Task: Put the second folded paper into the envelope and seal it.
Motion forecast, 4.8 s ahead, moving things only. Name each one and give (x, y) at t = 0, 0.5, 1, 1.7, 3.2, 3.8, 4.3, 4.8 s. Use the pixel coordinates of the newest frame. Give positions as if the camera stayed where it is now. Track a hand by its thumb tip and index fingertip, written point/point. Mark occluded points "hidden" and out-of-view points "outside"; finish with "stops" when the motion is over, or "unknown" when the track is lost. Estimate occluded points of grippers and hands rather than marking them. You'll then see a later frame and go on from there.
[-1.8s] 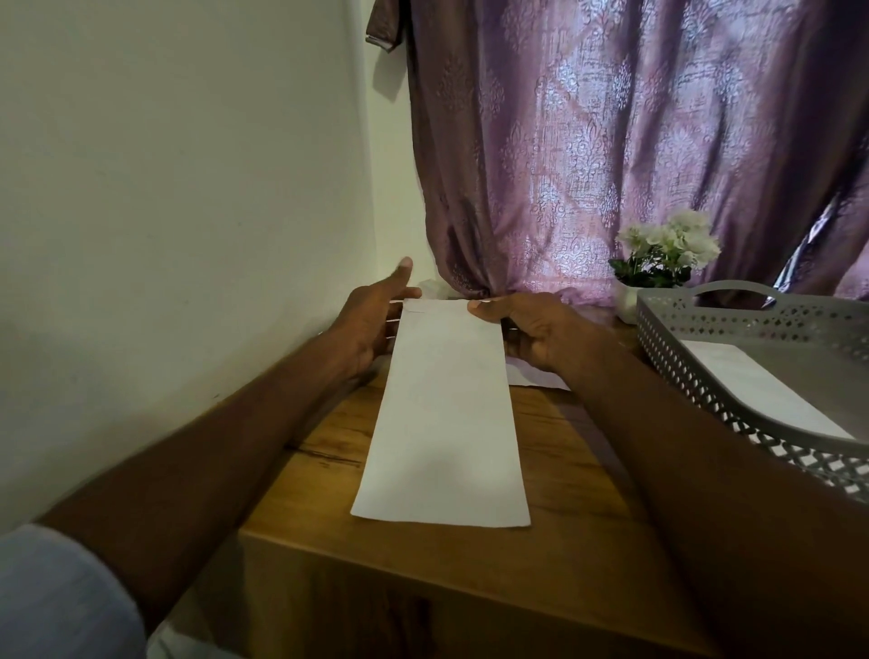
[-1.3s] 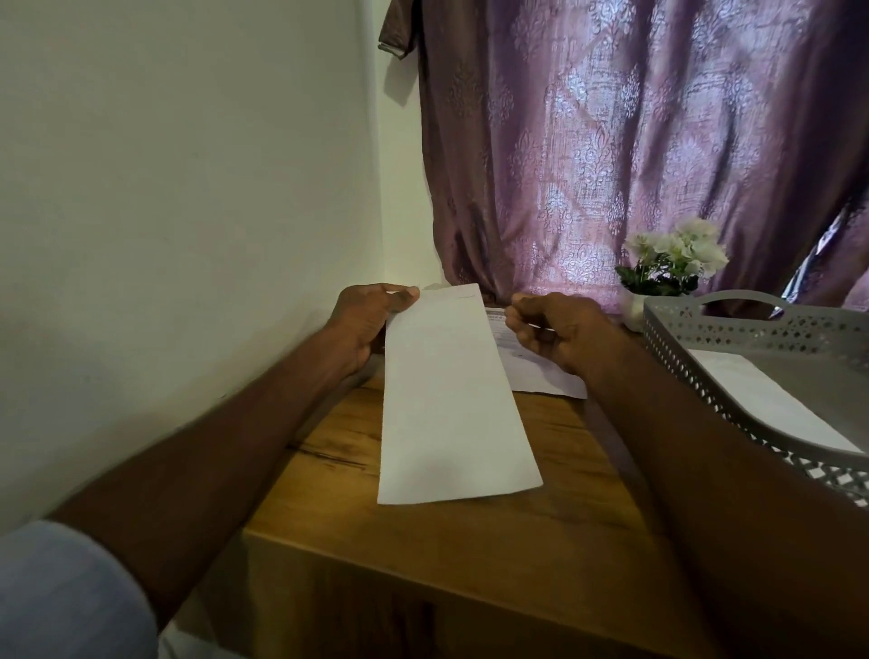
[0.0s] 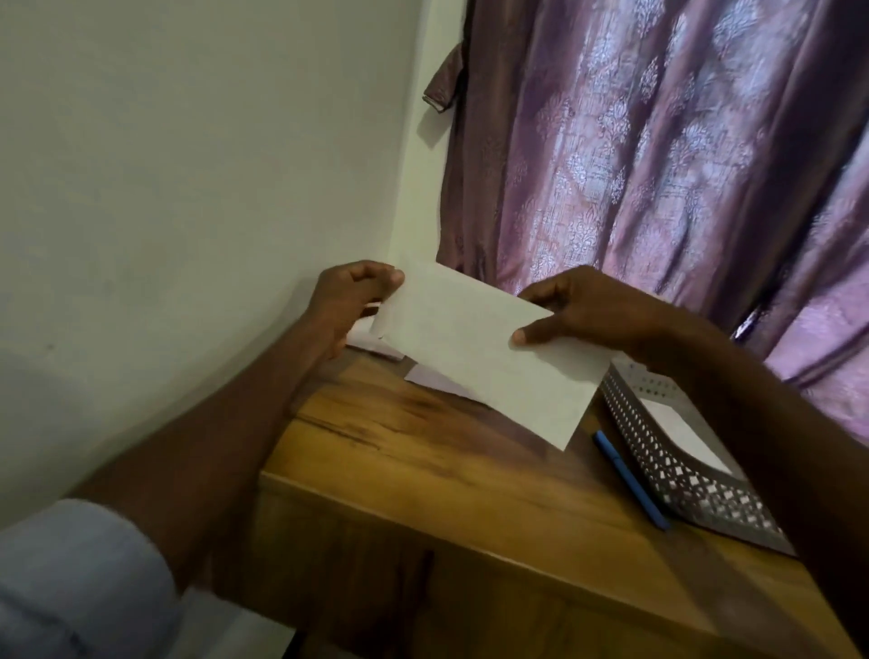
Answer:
white envelope: (486, 348) (436, 452) (462, 443) (444, 445) (437, 435) stops
small roll of stamps: hidden hidden (584, 405) (584, 405) hidden (508, 329) (507, 336) (510, 351)
left hand: (400, 280)/(397, 279) (291, 401)/(322, 413) (401, 419)/(391, 389) (398, 418)/(391, 387) (511, 352)/(502, 343) (514, 334)/(504, 306) (501, 320)/(497, 321) (486, 325)/(490, 328)
right hand: (516, 342)/(508, 323) (476, 492)/(475, 480) (401, 431)/(414, 409) (493, 449)/(515, 426) (556, 333)/(551, 336) (537, 324)/(525, 311) (514, 326)/(510, 323) (517, 340)/(512, 335)

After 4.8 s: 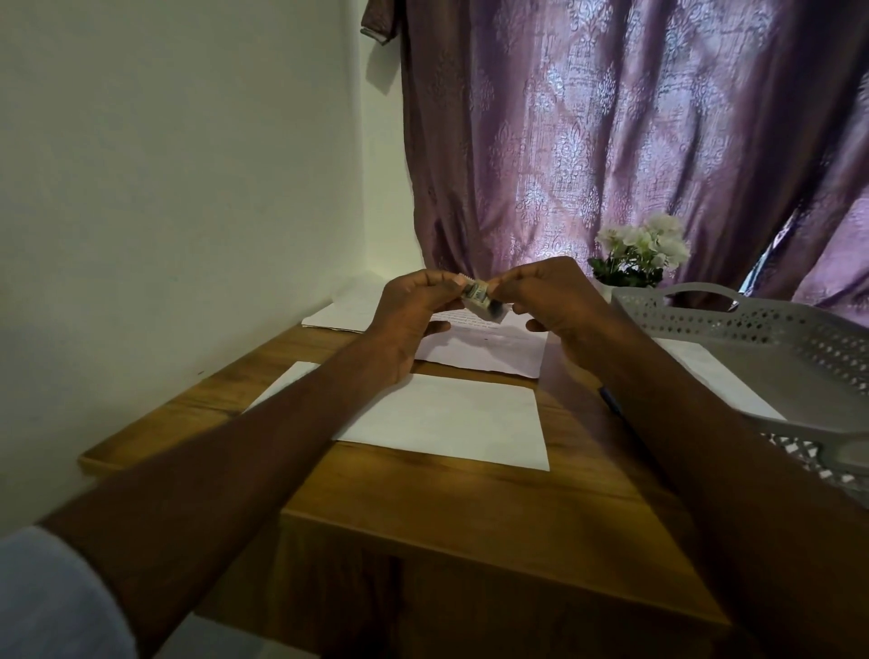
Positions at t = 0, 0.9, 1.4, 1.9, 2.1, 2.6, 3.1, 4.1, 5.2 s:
postage stamp: hidden (475, 309) (484, 312) (484, 312) (478, 299) (477, 303) (475, 307) (463, 288) (476, 314)
left hand: (459, 279)/(464, 281) (470, 295)/(470, 299) (477, 297)/(473, 302) (481, 296)/(476, 303) (476, 286)/(472, 292) (472, 283)/(466, 296) (470, 290)/(469, 294) (451, 275)/(449, 281) (463, 314)/(461, 305)
right hand: (496, 291)/(491, 287) (546, 331)/(561, 319) (554, 332)/(562, 319) (535, 305)/(548, 306) (475, 287)/(487, 296) (474, 289)/(479, 299) (472, 291)/(480, 302) (475, 270)/(484, 291) (483, 319)/(476, 302)

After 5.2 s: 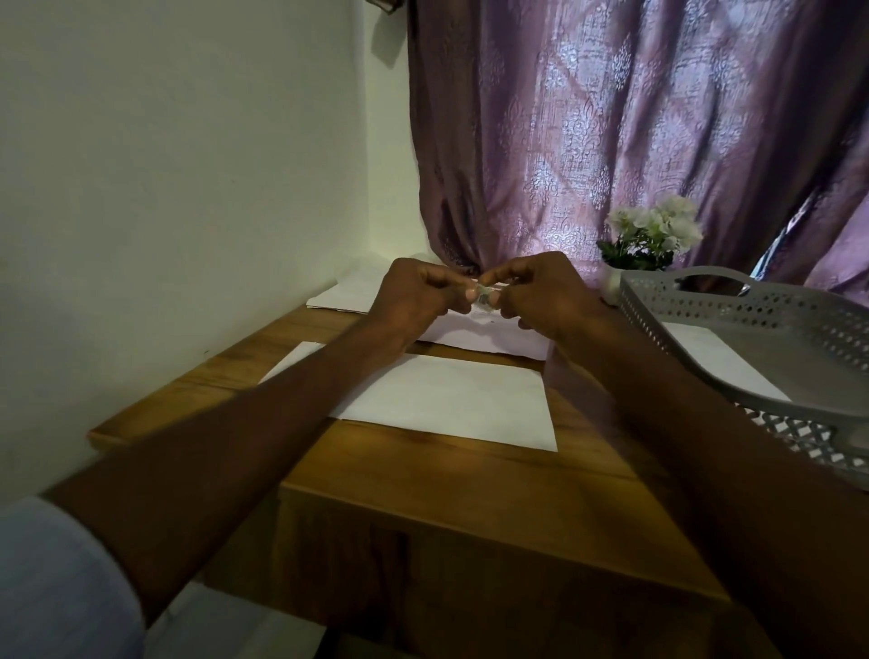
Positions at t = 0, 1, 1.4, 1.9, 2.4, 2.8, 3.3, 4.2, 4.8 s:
postage stamp: (483, 295) (523, 365) (534, 414) (535, 422) (532, 425) (533, 420) (533, 424) (534, 431) (534, 431)
left hand: (470, 295)/(469, 286) (493, 322)/(500, 325) (513, 409)/(508, 385) (512, 405)/(506, 384) (510, 405)/(505, 381) (528, 399)/(502, 386) (525, 409)/(497, 384) (523, 400)/(504, 389) (525, 400)/(507, 389)
right hand: (490, 300)/(484, 283) (514, 365)/(529, 363) (528, 411)/(537, 404) (529, 415)/(548, 416) (518, 422)/(540, 415) (514, 422)/(543, 390) (517, 422)/(550, 417) (537, 404)/(563, 412) (515, 440)/(554, 419)

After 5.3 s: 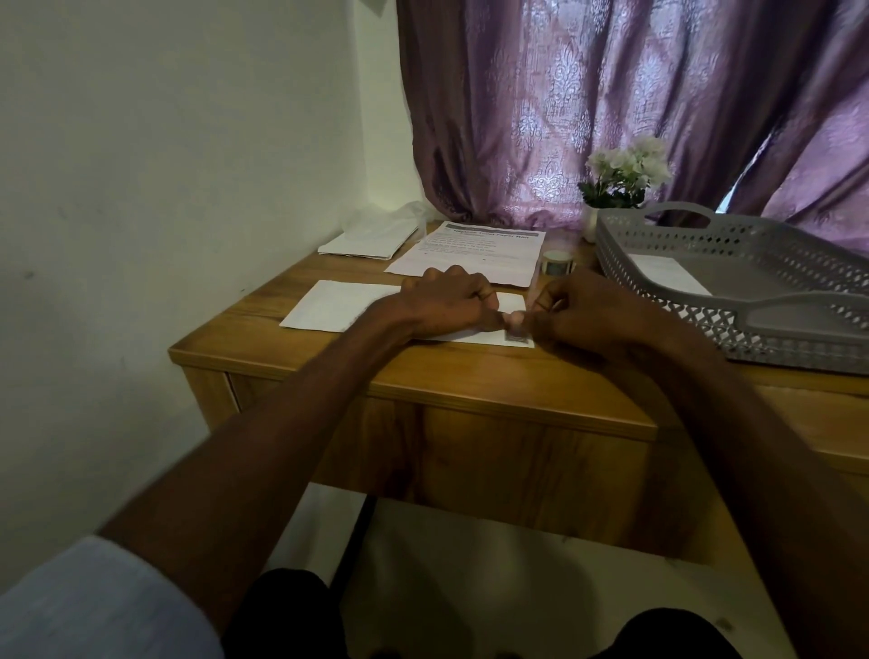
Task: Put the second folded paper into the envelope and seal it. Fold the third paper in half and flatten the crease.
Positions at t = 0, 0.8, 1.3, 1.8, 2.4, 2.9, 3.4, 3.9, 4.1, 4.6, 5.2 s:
white envelope: (371, 298) (371, 298) (393, 317) (410, 309) (493, 138) (713, 112) (698, 262) (683, 280) (682, 279) (672, 283) (670, 278)
postage stamp: (517, 334) (517, 334) (517, 334) (535, 307) (561, 269) (666, 243) (650, 328) hidden hidden hidden hidden
left hand: (508, 315)/(495, 310) (456, 229)/(443, 243) (344, 302)/(291, 301) (307, 285)/(285, 271) (370, 101)/(362, 84) (597, 38)/(603, 30) (634, 202)/(622, 190) (625, 195)/(619, 206) (639, 184)/(627, 201) (611, 219)/(612, 221) (450, 205)/(440, 227)
right hand: (506, 321)/(533, 331) (523, 283)/(537, 312) (513, 296)/(531, 320) (519, 294)/(535, 316) (533, 137)/(533, 129) (744, 126)/(746, 131) (734, 281)/(737, 278) (715, 301)/(721, 298) (709, 296)/(732, 297) (699, 294)/(721, 298) (511, 216)/(506, 215)

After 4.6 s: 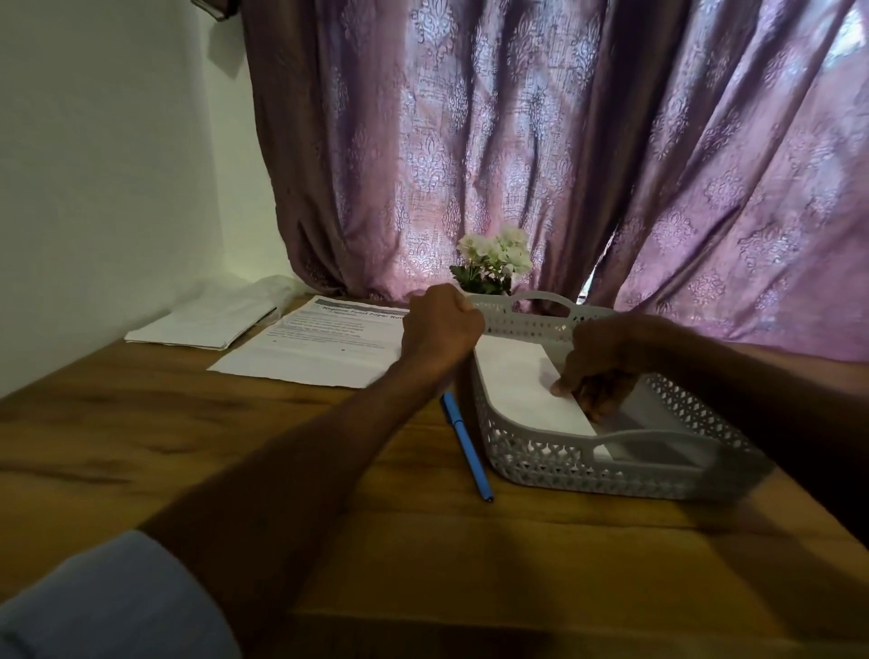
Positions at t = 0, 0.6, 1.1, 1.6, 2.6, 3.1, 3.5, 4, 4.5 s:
printed sheet of paper: (330, 340) (330, 340) (311, 352) (306, 359) (283, 348) (281, 340) (294, 352) (294, 351) (288, 354)
left hand: (472, 313)/(474, 315) (290, 293)/(281, 317) (301, 336)/(269, 337) (306, 338)/(276, 324) (234, 294)/(257, 293) (215, 273)/(241, 270) (234, 277)/(252, 280) (226, 269)/(236, 284) (211, 281)/(216, 270)
right hand: (560, 395)/(580, 400) (350, 316)/(349, 311) (313, 369)/(333, 365) (309, 378)/(331, 366) (333, 314)/(342, 318) (361, 277)/(383, 263) (364, 280)/(372, 299) (379, 280)/(373, 300) (387, 311)/(367, 284)

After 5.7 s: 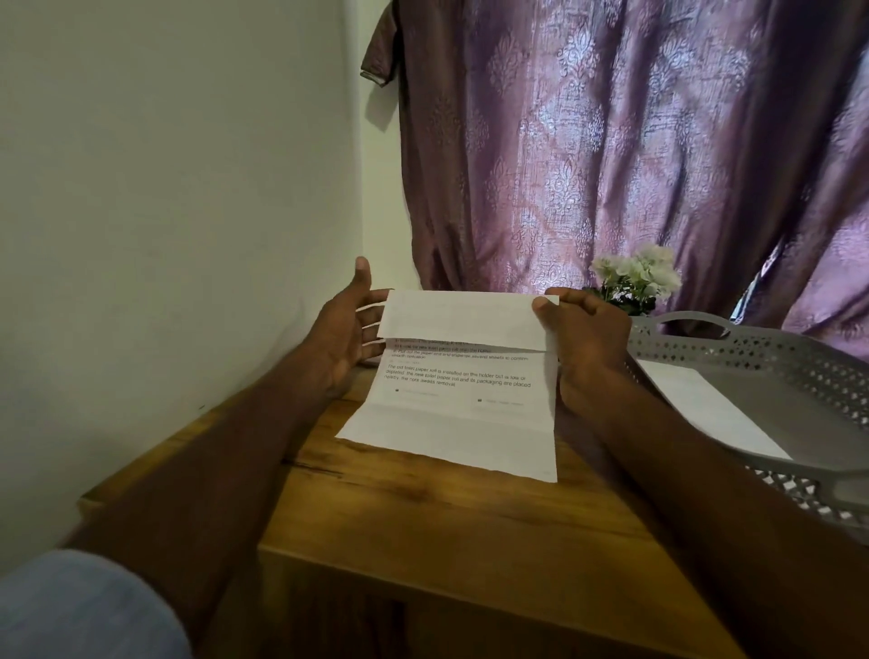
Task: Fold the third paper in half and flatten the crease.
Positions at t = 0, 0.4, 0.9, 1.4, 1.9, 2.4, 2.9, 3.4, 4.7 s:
printed sheet of paper: (462, 380) (457, 362) (453, 366) (457, 363) (448, 363) (449, 369) (449, 376) (450, 373) (452, 350)
left hand: (371, 264)/(394, 295) (408, 310)/(405, 313) (404, 324)/(399, 320) (380, 332)/(377, 335) (371, 335)/(371, 326) (347, 321)/(370, 323) (366, 329)/(370, 317) (377, 325)/(381, 338) (379, 358)/(382, 344)
right hand: (532, 298)/(545, 298) (511, 299)/(530, 298) (504, 321)/(519, 322) (522, 317)/(522, 312) (528, 336)/(516, 315) (516, 322)/(508, 319) (501, 321)/(508, 320) (507, 311)/(512, 315) (504, 334)/(512, 326)

